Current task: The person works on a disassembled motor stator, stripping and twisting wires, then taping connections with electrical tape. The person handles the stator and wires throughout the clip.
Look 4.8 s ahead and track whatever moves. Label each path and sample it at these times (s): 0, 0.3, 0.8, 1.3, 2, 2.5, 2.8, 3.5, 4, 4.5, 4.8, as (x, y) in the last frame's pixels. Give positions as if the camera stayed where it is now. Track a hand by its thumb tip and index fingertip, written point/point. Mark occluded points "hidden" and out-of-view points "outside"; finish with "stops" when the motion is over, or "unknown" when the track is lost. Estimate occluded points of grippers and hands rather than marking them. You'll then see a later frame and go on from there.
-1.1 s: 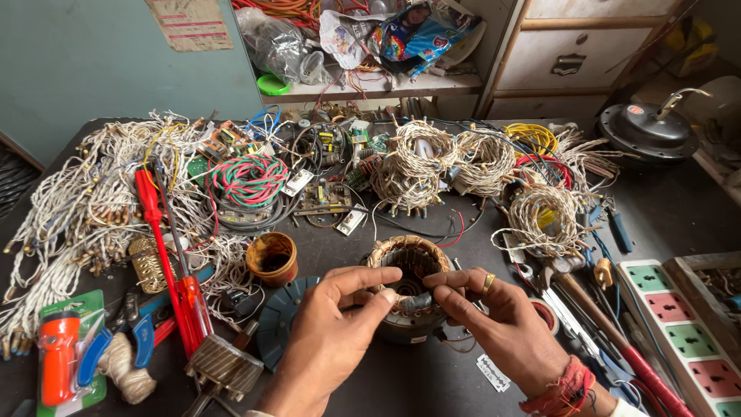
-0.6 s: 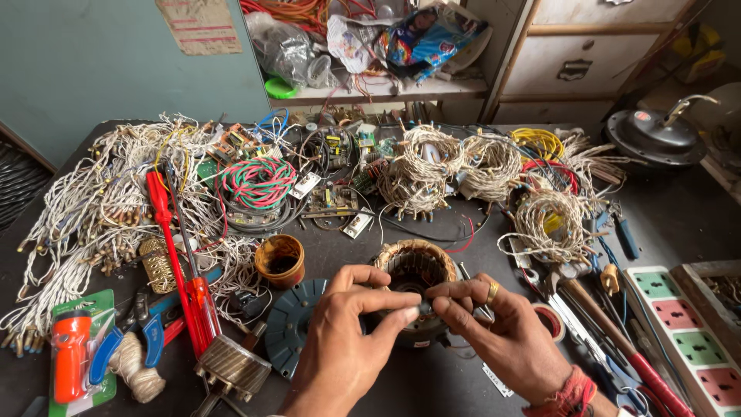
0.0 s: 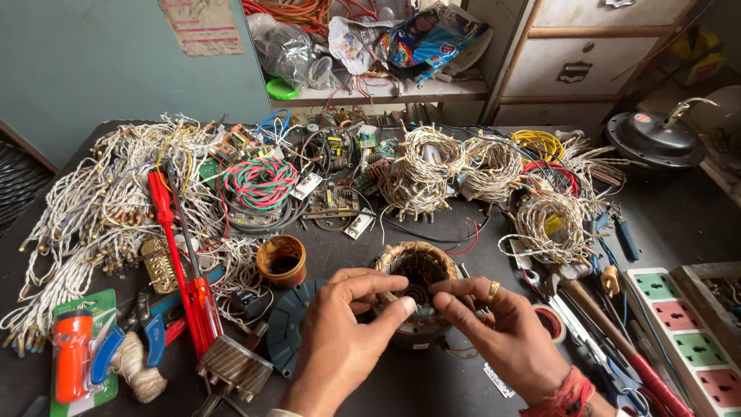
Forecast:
roll of black electrical tape: (548, 322) (548, 322) (548, 322) (549, 322) (496, 295) (480, 287) (479, 293) (447, 291) hidden hidden hidden
left hand: (406, 304)/(401, 279) (406, 304)/(403, 276) (402, 305)/(404, 275) (403, 309)/(406, 276) (494, 319)/(468, 276) (461, 291)/(457, 282) (459, 283)/(448, 280) (436, 265)/(427, 268) (358, 222)/(359, 231) (401, 269)/(409, 276) (408, 280)/(418, 284)
right hand: (448, 306)/(435, 294) (448, 305)/(435, 297) (462, 299)/(447, 290) (550, 357)/(553, 329) (517, 332)/(500, 314) (483, 330)/(482, 289) (472, 321)/(471, 267) (449, 302)/(444, 274) (497, 309)/(516, 269) (535, 307)/(538, 293) (512, 312)/(522, 309)

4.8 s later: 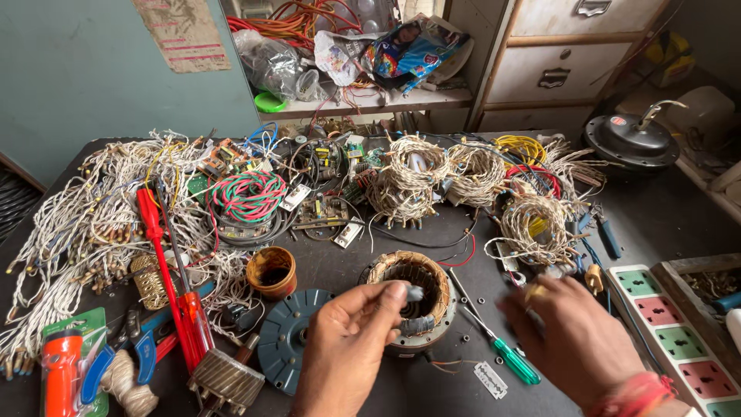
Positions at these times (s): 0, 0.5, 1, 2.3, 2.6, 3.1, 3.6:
short strip of black tape: (415, 293) (432, 307) (424, 313) (414, 329) (414, 329) (413, 327) (410, 318)
left hand: (399, 290)/(409, 293) (420, 304)/(425, 297) (417, 310)/(408, 309) (406, 335)/(405, 315) (405, 336)/(405, 315) (400, 333)/(405, 309) (399, 316)/(397, 302)
right hand: (504, 317)/(514, 314) (448, 304)/(448, 326) (432, 304)/(437, 322) (430, 338)/(417, 319) (429, 341)/(419, 319) (433, 336)/(414, 307) (430, 331)/(414, 303)

